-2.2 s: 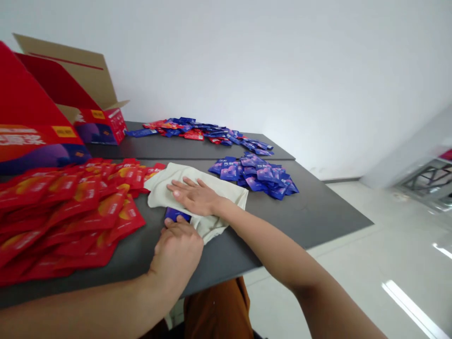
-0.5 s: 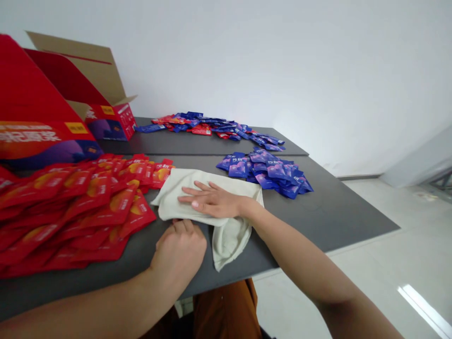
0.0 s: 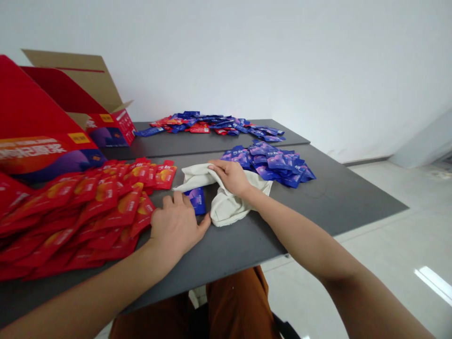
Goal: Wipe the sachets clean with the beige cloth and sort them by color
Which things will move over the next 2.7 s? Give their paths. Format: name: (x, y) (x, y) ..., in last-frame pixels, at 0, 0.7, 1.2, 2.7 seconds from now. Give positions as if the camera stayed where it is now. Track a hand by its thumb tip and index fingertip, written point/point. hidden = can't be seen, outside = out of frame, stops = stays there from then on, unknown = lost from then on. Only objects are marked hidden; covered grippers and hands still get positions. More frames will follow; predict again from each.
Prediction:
beige cloth: (226, 193) (216, 202) (224, 197) (222, 215)
blue sachet: (196, 200) (190, 200) (186, 200) hidden
left hand: (206, 212)/(185, 202) (184, 192)/(189, 188) (188, 193)/(193, 189) (192, 196)/(197, 188)
right hand: (208, 165)/(203, 164) (187, 192)/(174, 184) (194, 197)/(188, 184) (199, 215)/(180, 201)

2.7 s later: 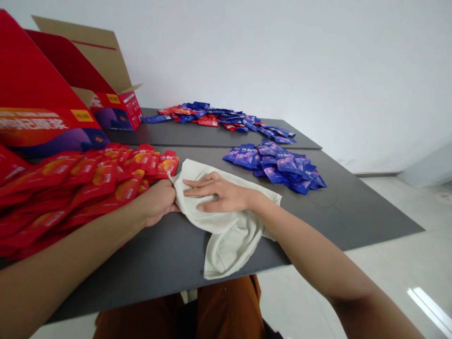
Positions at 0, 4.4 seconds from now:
beige cloth: (225, 215) (231, 222)
right hand: (200, 211)/(182, 195) (194, 201)/(202, 174)

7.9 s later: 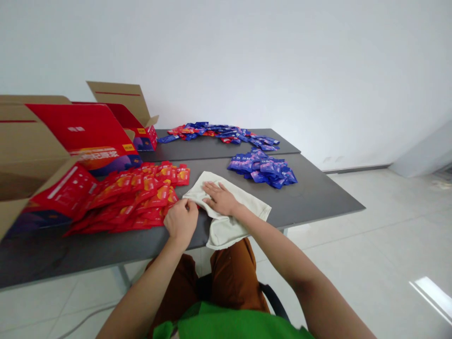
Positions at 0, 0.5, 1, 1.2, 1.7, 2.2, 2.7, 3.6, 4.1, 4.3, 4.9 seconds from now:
beige cloth: (226, 209) (221, 214) (227, 202) (219, 212) (222, 204) (234, 207) (220, 207) (215, 195) (217, 200) (217, 195) (232, 194)
red sachet: hidden hidden hidden hidden hidden (198, 203) hidden hidden hidden hidden (197, 185)
left hand: (191, 201)/(192, 206) (193, 214)/(195, 218) (194, 210)/(192, 202) (192, 213)/(193, 208) (193, 215)/(196, 207) (191, 213)/(196, 202) (191, 216)/(195, 217) (190, 212)/(193, 202) (189, 214)/(192, 206) (189, 213)/(193, 204) (201, 195)/(193, 186)
right hand: (204, 199)/(201, 188) (196, 200)/(187, 197) (198, 198)/(203, 180) (195, 205)/(191, 189) (192, 200)/(200, 179) (210, 199)/(208, 187) (200, 206)/(189, 196) (196, 194)/(189, 182) (196, 201)/(186, 190) (196, 197)/(187, 186) (221, 180)/(220, 176)

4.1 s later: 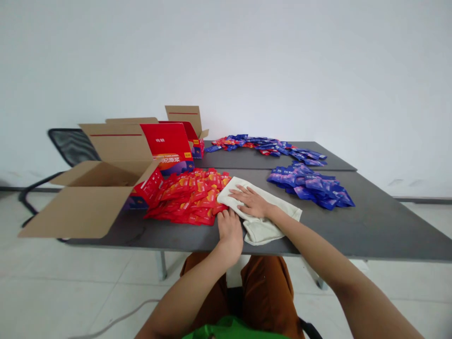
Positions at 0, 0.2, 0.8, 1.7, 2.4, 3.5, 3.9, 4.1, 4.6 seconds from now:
beige cloth: (258, 210) (258, 205) (272, 206) (260, 217) (264, 211) (262, 219) (266, 208) (266, 216) (267, 205)
red sachet: hidden hidden (240, 192) hidden hidden hidden (248, 212) (248, 210) (246, 204)
left hand: (233, 218)/(234, 212) (233, 218)/(235, 209) (243, 202)/(235, 193) (245, 200)/(246, 198) (248, 205)/(251, 202) (243, 198)/(243, 192) (252, 208)/(254, 204) (248, 202)/(249, 197) (248, 203)/(249, 202)
right hand: (238, 207)/(229, 195) (238, 204)/(231, 191) (262, 190)/(260, 186) (243, 194)/(238, 183) (247, 190)/(252, 178) (242, 203)/(239, 189) (245, 193)/(245, 184) (244, 203)/(242, 188) (249, 192)/(249, 180)

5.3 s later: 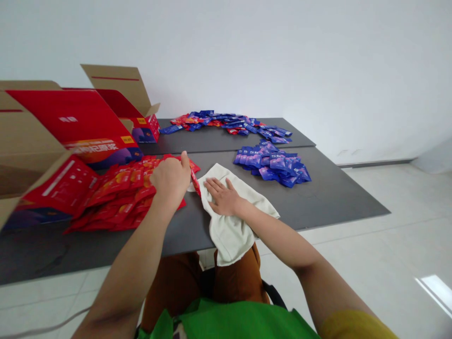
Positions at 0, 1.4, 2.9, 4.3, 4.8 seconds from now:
beige cloth: (232, 211) (237, 212) (235, 213) (231, 199) (233, 214)
red sachet: (194, 181) (193, 167) hidden hidden hidden
red sachet: hidden hidden hidden (185, 117) (200, 121)
left hand: (186, 153)/(175, 169) (205, 172)/(208, 176) (202, 172)/(205, 174) (198, 129)/(194, 121) (195, 121)/(195, 121)
right hand: (207, 202)/(204, 183) (215, 203)/(216, 184) (215, 203)/(217, 184) (218, 208)/(211, 194) (215, 204)/(217, 184)

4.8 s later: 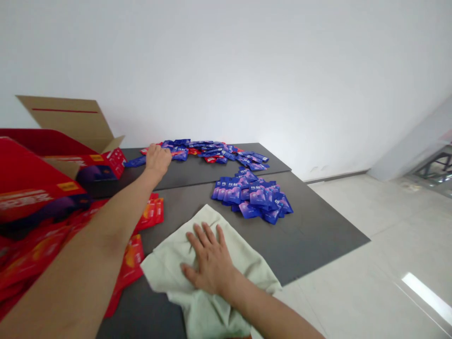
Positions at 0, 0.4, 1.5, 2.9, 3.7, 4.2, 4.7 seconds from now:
beige cloth: (208, 278) (222, 286) (209, 272) (204, 283) (202, 281) (201, 285) (206, 285)
red sachet: (172, 153) (171, 174) (166, 276) hidden (157, 278) (167, 260) (177, 243)
right hand: (184, 267)/(189, 234) (201, 254)/(209, 251) (180, 249)/(182, 226) (167, 278)/(153, 263) (169, 268)/(156, 252) (174, 275)/(159, 259) (180, 276)/(167, 258)

